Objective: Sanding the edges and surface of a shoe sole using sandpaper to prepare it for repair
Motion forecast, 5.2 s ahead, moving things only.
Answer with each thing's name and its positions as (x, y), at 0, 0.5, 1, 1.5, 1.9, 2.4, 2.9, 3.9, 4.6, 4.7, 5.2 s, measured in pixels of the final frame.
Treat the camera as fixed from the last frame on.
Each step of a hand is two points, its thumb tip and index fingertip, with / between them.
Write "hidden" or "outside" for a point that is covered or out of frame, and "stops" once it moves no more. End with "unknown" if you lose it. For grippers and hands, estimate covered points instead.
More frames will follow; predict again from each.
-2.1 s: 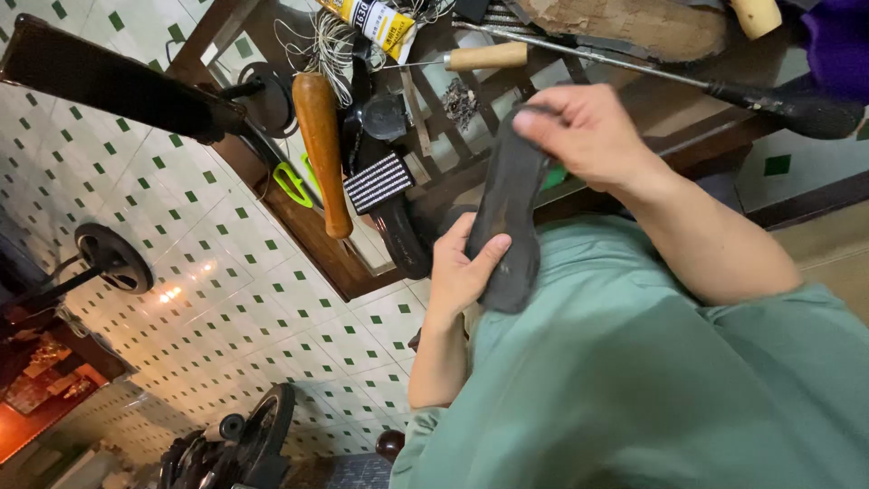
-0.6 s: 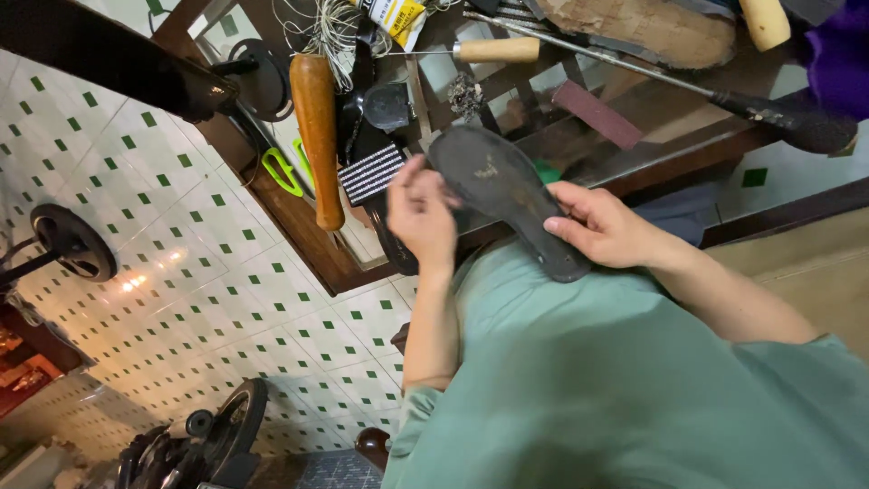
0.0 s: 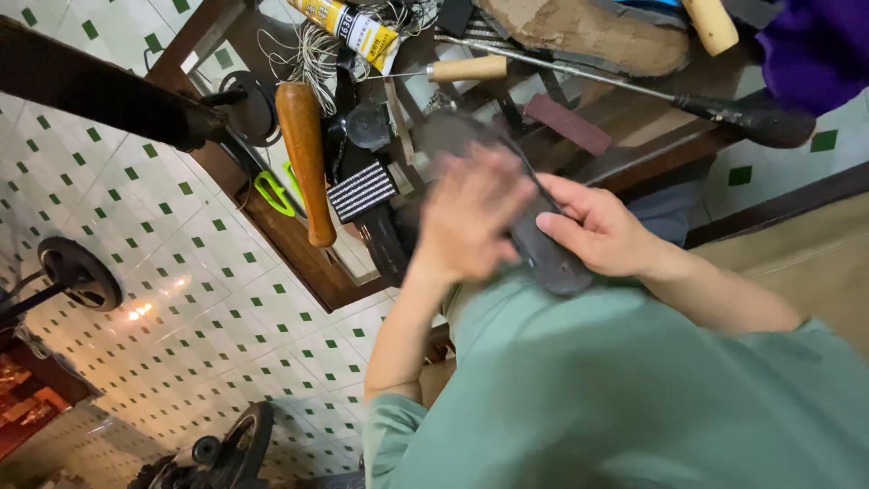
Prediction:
black shoe sole: (516, 211) (512, 169) (516, 176) (515, 183) (508, 210) (478, 226) (510, 192) (490, 192) (504, 187) (504, 190) (506, 179)
folded reddish-brown sandpaper: (568, 124) (568, 124) (568, 124) (568, 124) (568, 124) (568, 124) (568, 124) (568, 124) (572, 115) (577, 118) (547, 155)
left hand: (520, 265)/(536, 185) (526, 308)/(555, 220) (426, 197)/(397, 127) (476, 203)/(455, 126) (389, 197)/(363, 145) (382, 211)/(403, 228) (451, 242)/(437, 214) (442, 232)/(428, 211) (482, 242)/(450, 211) (479, 232)/(444, 205) (496, 259)/(504, 244)
right hand: (537, 225)/(513, 179) (544, 212)/(518, 169) (548, 203)/(525, 160) (547, 209)/(521, 167) (548, 228)/(522, 191) (526, 236)/(516, 229) (594, 155)/(585, 139) (508, 128)/(501, 125) (604, 123)/(587, 110) (615, 131)/(597, 110) (540, 169)/(547, 132)

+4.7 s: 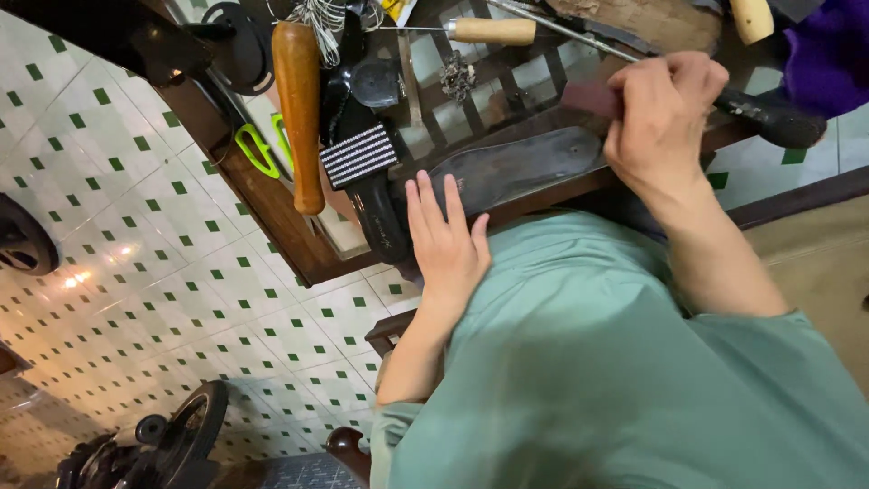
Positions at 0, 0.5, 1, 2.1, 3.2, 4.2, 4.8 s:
black shoe sole: (516, 167) (517, 157) (519, 154) (528, 193) (545, 257) (547, 224) (548, 236)
folded reddish-brown sandpaper: (597, 99) (560, 136) (539, 160) (576, 175) (569, 283) (582, 264) (578, 275)
left hand: (482, 211)/(450, 179) (498, 240)/(507, 225) (483, 196)/(446, 176) (473, 182)/(422, 148) (488, 138)/(494, 134) (444, 91)/(468, 140) (443, 68)/(467, 76)
right hand: (637, 116)/(623, 91) (554, 149)/(565, 111) (580, 144)/(548, 148) (581, 187)/(579, 179) (572, 289)/(572, 295) (589, 273)/(586, 272) (588, 280)/(582, 281)

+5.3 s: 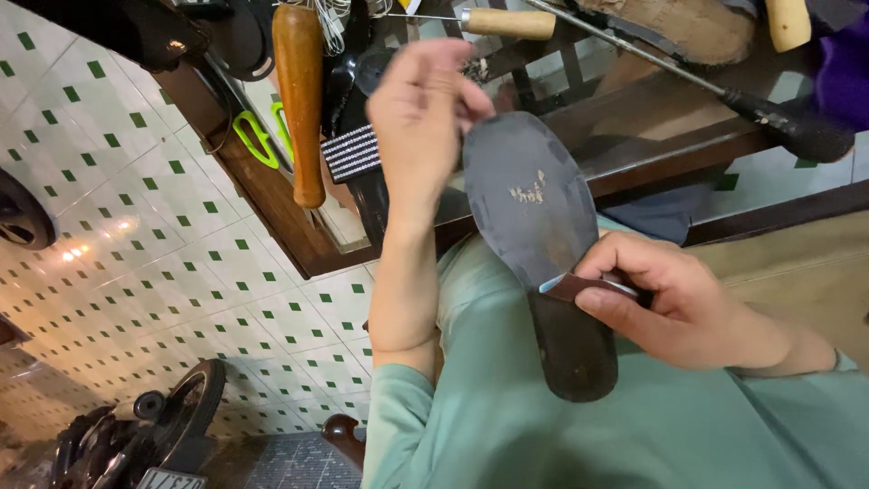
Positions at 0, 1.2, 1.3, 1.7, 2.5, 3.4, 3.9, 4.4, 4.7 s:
black shoe sole: (547, 251) (501, 300) (501, 306) (497, 303) (497, 282) (495, 281) (502, 282) (510, 276) (495, 260)
folded reddish-brown sandpaper: (578, 288) (561, 238) (570, 180) (565, 168) (566, 236) (592, 147) (623, 93) (603, 111) (625, 89)
left hand: (448, 54)/(469, 52) (428, 208)/(557, 205) (425, 217)/(558, 209) (426, 214)/(557, 200) (431, 189)/(553, 201) (432, 183)/(559, 200) (432, 193)/(560, 227) (451, 192)/(576, 220) (438, 171)/(561, 214)
right hand: (586, 294)/(583, 298) (562, 291)/(546, 237) (578, 213)/(567, 161) (544, 165)/(566, 143) (581, 248)/(559, 214) (585, 298)/(558, 234) (584, 174)/(570, 171) (587, 194)/(565, 195) (625, 193)/(571, 168)

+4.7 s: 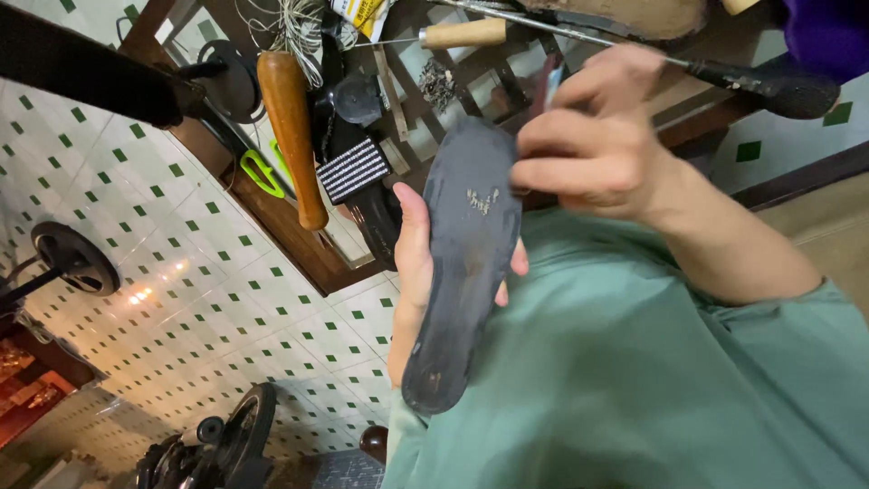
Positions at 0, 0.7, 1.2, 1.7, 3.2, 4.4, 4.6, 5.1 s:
black shoe sole: (464, 265) (464, 259) (463, 262) (464, 262) (477, 269) (488, 262) (483, 246) (484, 252)
folded reddish-brown sandpaper: (543, 95) (526, 160) (531, 153) (526, 165) (540, 101) (510, 107) (555, 99) (525, 140)
left hand: (398, 190)/(525, 214) (399, 187)/(514, 200) (399, 186)/(511, 196) (400, 189)/(506, 219) (483, 267)/(516, 247) (495, 258)/(495, 259) (484, 259)/(520, 207) (500, 260)/(483, 255)
right hand: (551, 191)/(516, 172) (517, 270)/(512, 235) (516, 273)/(516, 228) (515, 267)/(513, 242) (507, 143)/(495, 150) (497, 188)/(485, 189) (526, 160)/(510, 146) (507, 273)/(475, 200)

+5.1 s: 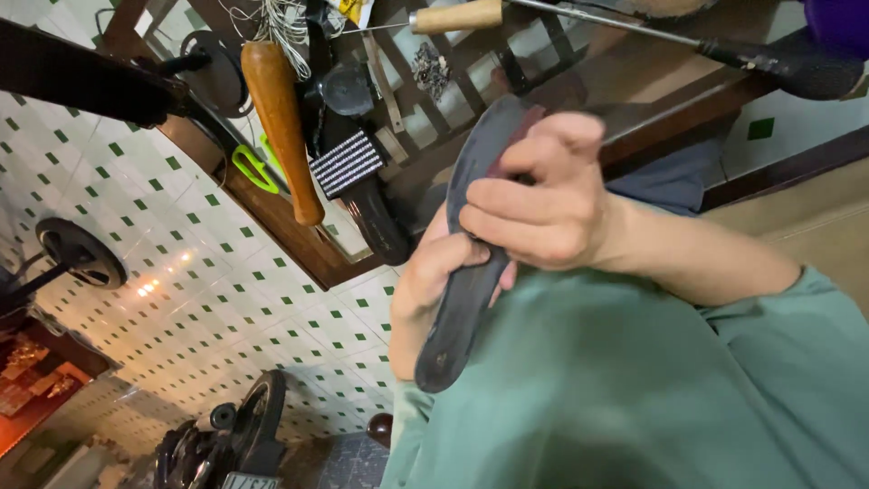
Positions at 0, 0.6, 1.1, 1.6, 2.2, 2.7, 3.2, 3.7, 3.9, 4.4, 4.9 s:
black shoe sole: (478, 258) (460, 251) (451, 249) (448, 243) (450, 241) (461, 243) (476, 255) (477, 250) (481, 251) (477, 259) (457, 248)
folded reddish-brown sandpaper: (516, 143) (538, 122) (538, 110) (546, 98) (515, 137) hidden hidden hidden (521, 104) (492, 159) (534, 105)
left hand: (495, 265)/(477, 262) (457, 263)/(507, 220) (443, 256)/(502, 220) (445, 250)/(505, 211) (451, 260)/(451, 264) (458, 256)/(513, 227) (479, 266)/(522, 240) (479, 265)/(484, 267) (484, 270)/(474, 271) (482, 275)/(525, 237) (451, 269)/(514, 235)
right hand: (499, 285)/(466, 205) (581, 82)/(533, 109) (527, 138)/(514, 147) (518, 164)/(508, 161) (488, 214)/(490, 199) (503, 182)/(500, 160) (485, 149)/(485, 162) (482, 192)/(488, 193) (471, 139)/(475, 159) (479, 131)/(482, 139) (599, 78)/(534, 96)

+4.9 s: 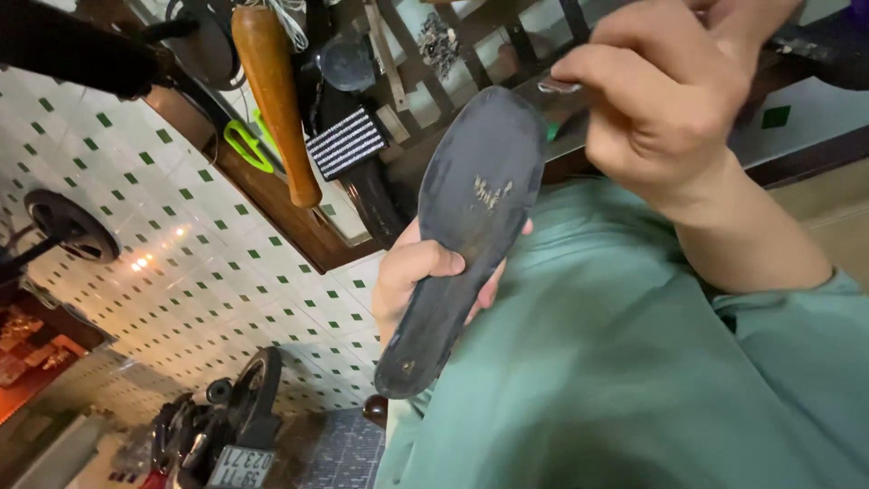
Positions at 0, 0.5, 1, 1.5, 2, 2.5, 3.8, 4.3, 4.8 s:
black shoe sole: (466, 240) (470, 234) (477, 249) (485, 242) (482, 251) (484, 241) (494, 235) (498, 230) (493, 228)
folded reddish-brown sandpaper: (561, 82) (495, 125) (500, 68) (502, 91) (505, 123) (521, 127) (533, 119) (540, 137) (559, 80)
left hand: (460, 265)/(527, 226) (466, 253)/(522, 216) (490, 300)/(451, 297) (486, 261)/(492, 251) (502, 270)/(485, 278) (510, 282)/(523, 271) (499, 266)/(514, 257) (490, 260)/(543, 228) (500, 258)/(508, 252)
right hand: (639, 53)/(562, 72) (525, 91)/(493, 107) (555, 61)/(512, 60) (492, 169)/(491, 168) (480, 205)/(472, 205) (494, 194)/(465, 194) (527, 221)/(490, 191) (583, 99)/(536, 116) (522, 194)/(496, 170)

